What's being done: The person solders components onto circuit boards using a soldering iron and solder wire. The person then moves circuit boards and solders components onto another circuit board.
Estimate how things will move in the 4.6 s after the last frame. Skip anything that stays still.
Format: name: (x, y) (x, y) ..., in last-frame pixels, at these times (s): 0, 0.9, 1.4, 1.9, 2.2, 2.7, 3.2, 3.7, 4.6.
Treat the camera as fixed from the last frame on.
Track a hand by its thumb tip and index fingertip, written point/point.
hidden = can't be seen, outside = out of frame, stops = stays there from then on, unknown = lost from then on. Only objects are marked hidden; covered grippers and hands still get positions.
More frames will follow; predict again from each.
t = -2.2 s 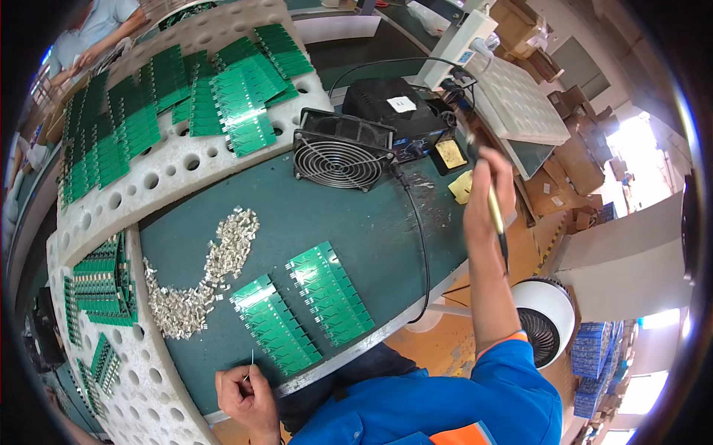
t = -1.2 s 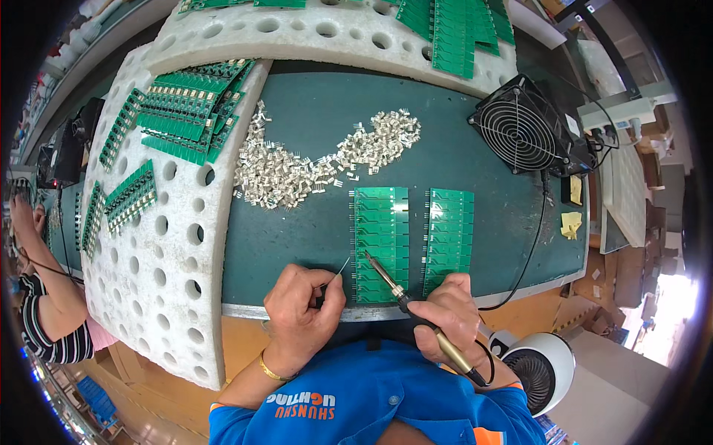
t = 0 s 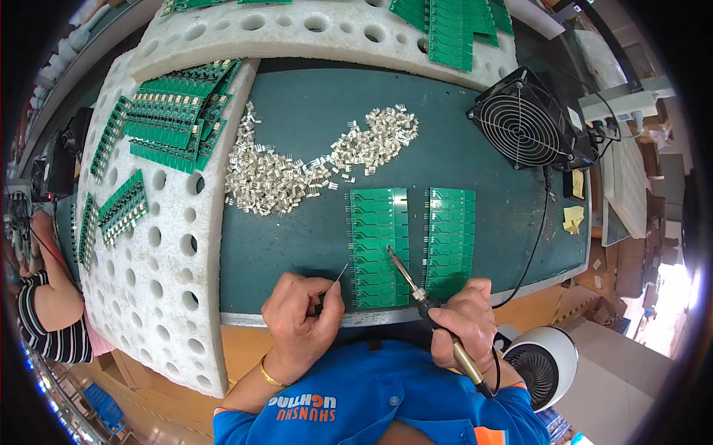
soldering iron with gold and black handle: (432, 315) (412, 319) (410, 317) (409, 319) (407, 321) (405, 324) (402, 326) (401, 329) (409, 330)
right hand: (426, 327)/(431, 311) (406, 326)/(413, 312) (406, 324)/(413, 313) (405, 328)/(412, 316) (402, 331)/(409, 318) (394, 338)/(402, 322) (391, 344)/(400, 325) (389, 347)/(398, 328) (399, 346)/(406, 331)

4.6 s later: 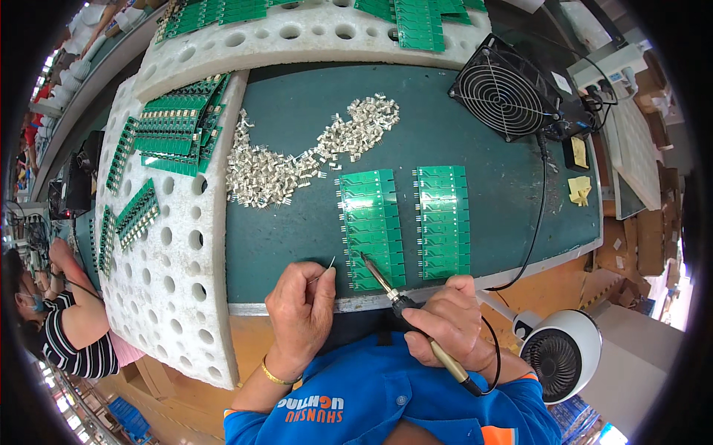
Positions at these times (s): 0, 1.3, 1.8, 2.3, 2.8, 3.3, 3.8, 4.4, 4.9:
soldering iron with gold and black handle: (409, 313) (405, 313) (405, 312) (405, 312) (404, 313) (398, 320) (394, 325) (394, 325) (402, 318)
thin silver solder wire: (331, 265) (347, 272) (349, 271) (349, 271) (350, 269) (351, 270) (351, 270) (353, 270) (331, 278)
left hand: (328, 271)/(320, 275) (341, 277)/(339, 276) (344, 276)/(343, 275) (344, 276)/(342, 273) (345, 273)/(343, 272) (345, 276)/(344, 273) (344, 277)/(343, 274) (347, 275)/(345, 274) (335, 277)/(324, 282)
right hand: (401, 331)/(404, 313) (399, 329)/(404, 312) (399, 331)/(403, 312) (398, 330)/(403, 312) (396, 331)/(401, 312) (389, 343)/(396, 319) (379, 353)/(392, 324) (380, 353)/(393, 327) (389, 343)/(399, 318)

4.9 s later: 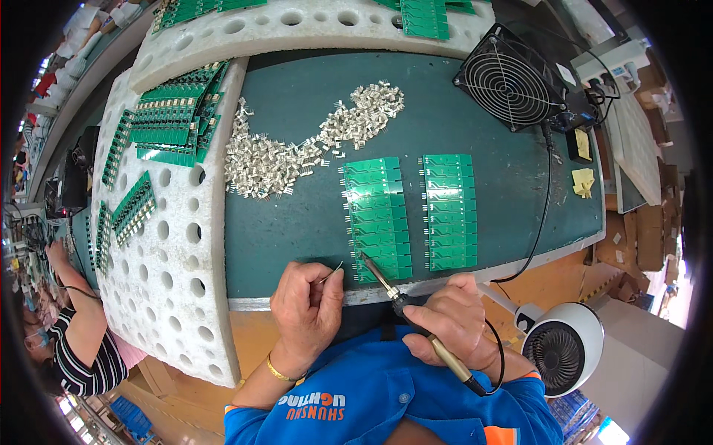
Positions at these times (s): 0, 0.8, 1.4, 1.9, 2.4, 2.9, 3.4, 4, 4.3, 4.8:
soldering iron with gold and black handle: (409, 311) (411, 315) (416, 307) (426, 293) (433, 269) (435, 257) (433, 257) (462, 269) (462, 265) (419, 280)
thin silver solder wire: (335, 270) (332, 277) (332, 277) (343, 279) (351, 276) hidden hidden (343, 283) (345, 279) (391, 315)
left hand: (339, 270)/(327, 275) (335, 273)/(329, 277) (335, 274)/(325, 280) (365, 282)/(343, 265) (368, 285)/(347, 274) (368, 284)/(350, 275) unknown
right hand: (396, 338)/(406, 311) (400, 334)/(407, 317) (405, 326)/(413, 308) (425, 303)/(426, 291) (434, 281)/(431, 265) (439, 268)/(431, 253) (439, 270)/(430, 254) (479, 276)/(464, 262) (490, 280)/(462, 265) (393, 326)/(414, 296)

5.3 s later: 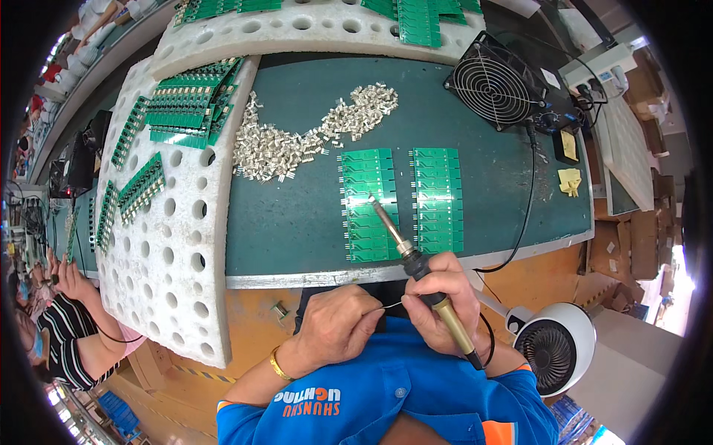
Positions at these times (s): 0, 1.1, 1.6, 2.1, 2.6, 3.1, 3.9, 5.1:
soldering iron with gold and black handle: (420, 270) (407, 293) (402, 293) (401, 293) (402, 293) (401, 295) (399, 300) (397, 300)
thin silver solder wire: (391, 306) (332, 270) (331, 269) (330, 271) (330, 272) (331, 273) stops
left hand: (382, 309)/(377, 308) (322, 281)/(315, 287) (322, 279)/(314, 287) (322, 280)/(313, 288) (324, 281)/(318, 283) (325, 280)/(321, 283) stops
right hand: (400, 298)/(413, 282) (401, 310)/(405, 296) (402, 304)/(401, 294) (400, 304)/(399, 297) (399, 305)/(399, 297) (399, 307)/(399, 300) (397, 313)/(396, 303) (393, 316)/(393, 303)

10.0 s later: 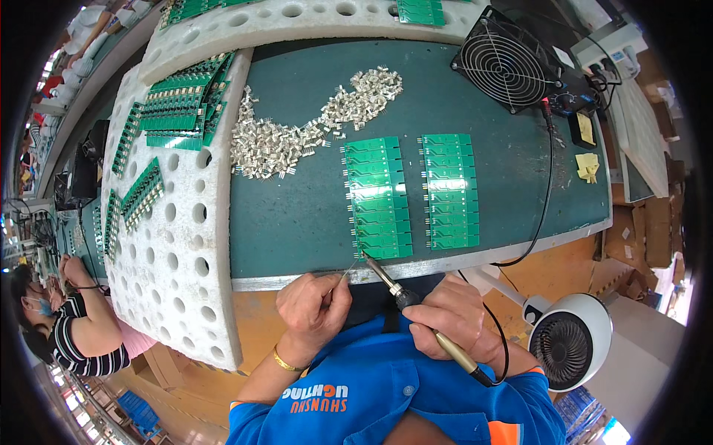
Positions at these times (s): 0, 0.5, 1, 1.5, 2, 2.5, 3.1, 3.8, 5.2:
soldering iron with gold and black handle: (411, 306) (409, 309) (409, 308) (409, 313) (407, 316) (407, 316) (411, 317) (409, 313) (610, 135)
thin silver solder wire: (346, 270) (349, 270) (351, 269) (352, 269) (351, 270) (353, 270) (353, 269) (348, 268) (309, 257)
left hand: (343, 276)/(338, 282) (342, 277)/(339, 281) (343, 275)/(341, 278) (346, 276)/(343, 280) (346, 277)/(343, 282) (347, 277)/(344, 280) (345, 275)/(344, 277) (343, 274)/(338, 276) (302, 265)/(300, 266)
right hand: (408, 322)/(407, 310) (406, 326)/(405, 314) (403, 328)/(405, 315) (402, 335)/(404, 320) (398, 339)/(401, 324) (398, 341)/(401, 324) (409, 331)/(403, 325) (405, 328)/(403, 320) (604, 116)/(610, 111)

